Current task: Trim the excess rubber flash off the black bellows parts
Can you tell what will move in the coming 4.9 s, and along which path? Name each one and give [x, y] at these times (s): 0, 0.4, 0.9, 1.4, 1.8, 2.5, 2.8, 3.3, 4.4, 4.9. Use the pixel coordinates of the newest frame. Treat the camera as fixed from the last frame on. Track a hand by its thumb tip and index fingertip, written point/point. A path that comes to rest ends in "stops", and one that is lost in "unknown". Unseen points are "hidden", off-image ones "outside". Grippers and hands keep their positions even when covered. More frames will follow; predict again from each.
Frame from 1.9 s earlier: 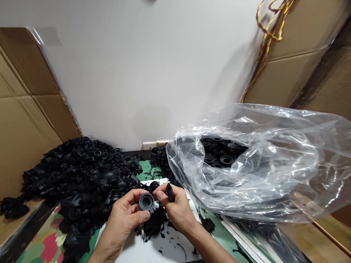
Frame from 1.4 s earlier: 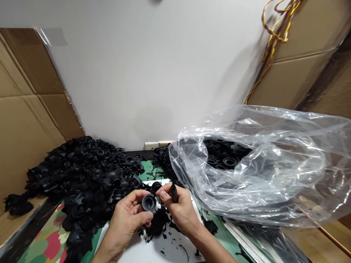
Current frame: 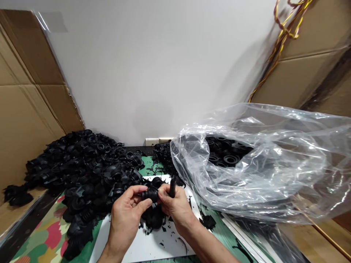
black-handled trimming tool: [173, 188] [172, 187] [172, 186] [172, 186] [164, 196] [172, 186] [173, 185] [172, 184] [171, 183] [166, 188]
left hand: [152, 198]/[147, 189] [151, 198]/[147, 192] [151, 200]/[147, 191] [152, 200]/[146, 192] [145, 188]/[145, 203] [152, 198]/[149, 188] [152, 199]/[149, 190] [152, 197]/[150, 191] [154, 196]/[151, 190] [148, 188]/[144, 200]
right hand: [156, 189]/[163, 200] [157, 189]/[163, 199] [158, 188]/[163, 198] [158, 188]/[161, 198] [150, 200]/[151, 201] [157, 190]/[162, 198] [158, 189]/[163, 197] [157, 188]/[165, 196] [157, 188]/[163, 196] [149, 196]/[151, 194]

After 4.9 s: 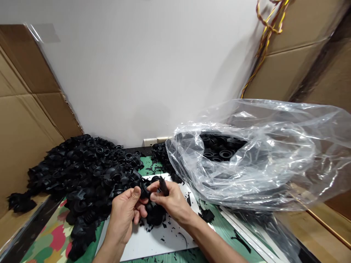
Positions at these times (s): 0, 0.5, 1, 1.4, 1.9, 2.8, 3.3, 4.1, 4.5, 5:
black-handled trimming tool: [163, 186] [164, 185] [166, 184] [184, 174] [181, 186] [178, 192] [175, 194] [191, 185] [179, 192] [171, 228]
black rubber bellows: [144, 191] [147, 192] [148, 194] [145, 195] [145, 198] [143, 199] [144, 200] stops
left hand: [146, 187]/[143, 199] [152, 198]/[145, 182] [151, 197]/[148, 188] [147, 198]/[147, 188] [153, 202]/[150, 192] [151, 201]/[149, 191] [153, 202]/[150, 191] [155, 205]/[152, 193] stops
right hand: [147, 195]/[150, 193] [149, 193]/[156, 195] [149, 189]/[155, 194] [171, 177]/[162, 177] [160, 192]/[167, 189] [157, 197]/[156, 196] [155, 199]/[153, 197] [170, 185]/[168, 186] [158, 198]/[157, 197] [158, 205]/[149, 211]

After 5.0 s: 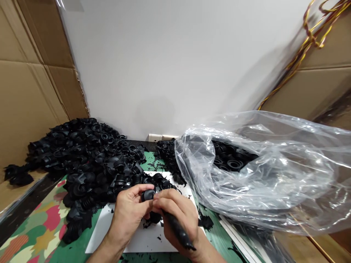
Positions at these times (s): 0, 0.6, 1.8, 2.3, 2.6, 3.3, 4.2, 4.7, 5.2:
black-handled trimming tool: [177, 228] [163, 185] [164, 188] [174, 177] [174, 175] [169, 182] [174, 179] [173, 178] [171, 180]
black rubber bellows: [148, 196] [151, 192] [155, 191] [161, 190] [162, 188] [156, 188] [155, 187] stops
left hand: [159, 202]/[154, 188] [159, 198]/[155, 186] [153, 195]/[154, 209] [135, 186]/[138, 194] [141, 189]/[137, 203] [155, 197]/[158, 178] [150, 192]/[149, 182] [150, 193]/[149, 184] [151, 195]/[149, 185]
right hand: [164, 202]/[155, 207] [158, 188]/[161, 200] [158, 196]/[163, 199] [166, 189]/[170, 193] [167, 185]/[173, 190] [160, 187]/[162, 193] [162, 186]/[169, 194] [162, 186]/[167, 194] [158, 188]/[166, 195]

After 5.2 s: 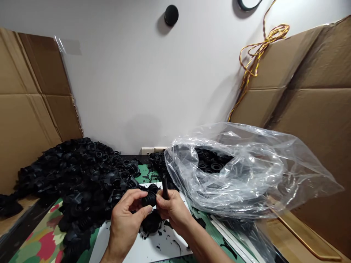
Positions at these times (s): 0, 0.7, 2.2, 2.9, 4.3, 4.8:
black-handled trimming tool: [165, 188] [162, 190] [163, 190] [184, 174] [189, 190] [185, 192]
black rubber bellows: [150, 198] [151, 198] [153, 190] hidden hidden hidden
black rubber bellows: [151, 222] [151, 222] [151, 222] [151, 222] [154, 192] [157, 193]
left hand: [149, 205]/[147, 195] [147, 204]/[149, 194] [135, 195]/[137, 202] [149, 196]/[149, 195] [152, 193]/[144, 188] [150, 189]/[151, 195]
right hand: [155, 196]/[162, 203] [153, 202]/[157, 206] [164, 194]/[166, 200] [177, 179]/[173, 180] [174, 189]/[170, 187] [167, 192]/[166, 190]

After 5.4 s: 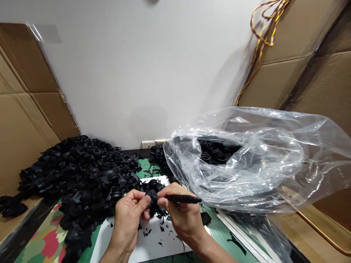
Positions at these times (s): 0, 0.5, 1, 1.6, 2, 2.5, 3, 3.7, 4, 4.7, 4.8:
black-handled trimming tool: [180, 199] [194, 182] [162, 187] [167, 188] [171, 180] [160, 199] [158, 203] [162, 193] [155, 212] [159, 201] [173, 186]
black rubber bellows: [152, 199] [149, 194] [151, 192] [155, 198] [147, 207] [142, 198] [145, 207] [139, 203] [140, 205] [150, 219] [146, 213]
left hand: [153, 194]/[146, 199] [144, 189]/[141, 199] [147, 190]/[144, 184] [155, 192]/[151, 192] [148, 198]/[148, 196] [142, 192]/[140, 190] [146, 196]/[146, 198] [139, 194]/[140, 194] [142, 193]/[141, 194] [151, 201]/[149, 206] [147, 198]/[148, 204]
right hand: [160, 198]/[157, 202] [175, 181]/[173, 182] [158, 193]/[154, 191] [160, 191]/[161, 200] [166, 181]/[166, 186] [150, 204]/[148, 194] [161, 204]/[156, 209] [163, 193]/[155, 191] [154, 199]/[146, 199] [168, 189]/[162, 195] [174, 183]/[170, 186]

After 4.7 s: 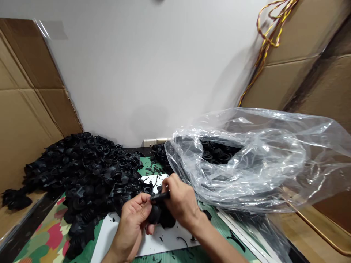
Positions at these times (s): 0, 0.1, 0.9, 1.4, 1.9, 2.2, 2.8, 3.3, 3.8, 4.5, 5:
black-handled trimming tool: [160, 197] [175, 183] [160, 207] [173, 185] [162, 194] [157, 194] [163, 195] [173, 188] [165, 192] [169, 192] [170, 192]
black rubber bellows: [154, 213] [150, 207] [143, 199] [154, 194] [145, 191] [146, 191] [136, 187] [139, 189] [145, 192] [143, 193] [146, 192]
left hand: [153, 197]/[151, 202] [150, 194]/[150, 200] [144, 191]/[143, 190] [157, 200]/[151, 191] [144, 187]/[143, 185] [146, 190]/[146, 182] [135, 185]/[135, 178] [140, 182]/[146, 188] [144, 187]/[149, 195] [142, 187]/[147, 190] [141, 186]/[147, 185]
right hand: [170, 186]/[163, 192] [175, 181]/[172, 184] [157, 202]/[153, 206] [157, 192]/[162, 197] [152, 201]/[152, 191] [150, 198]/[152, 196] [163, 196]/[157, 199] [162, 186]/[158, 183] [154, 193]/[149, 191] [158, 191]/[154, 189] [157, 193]/[154, 193]

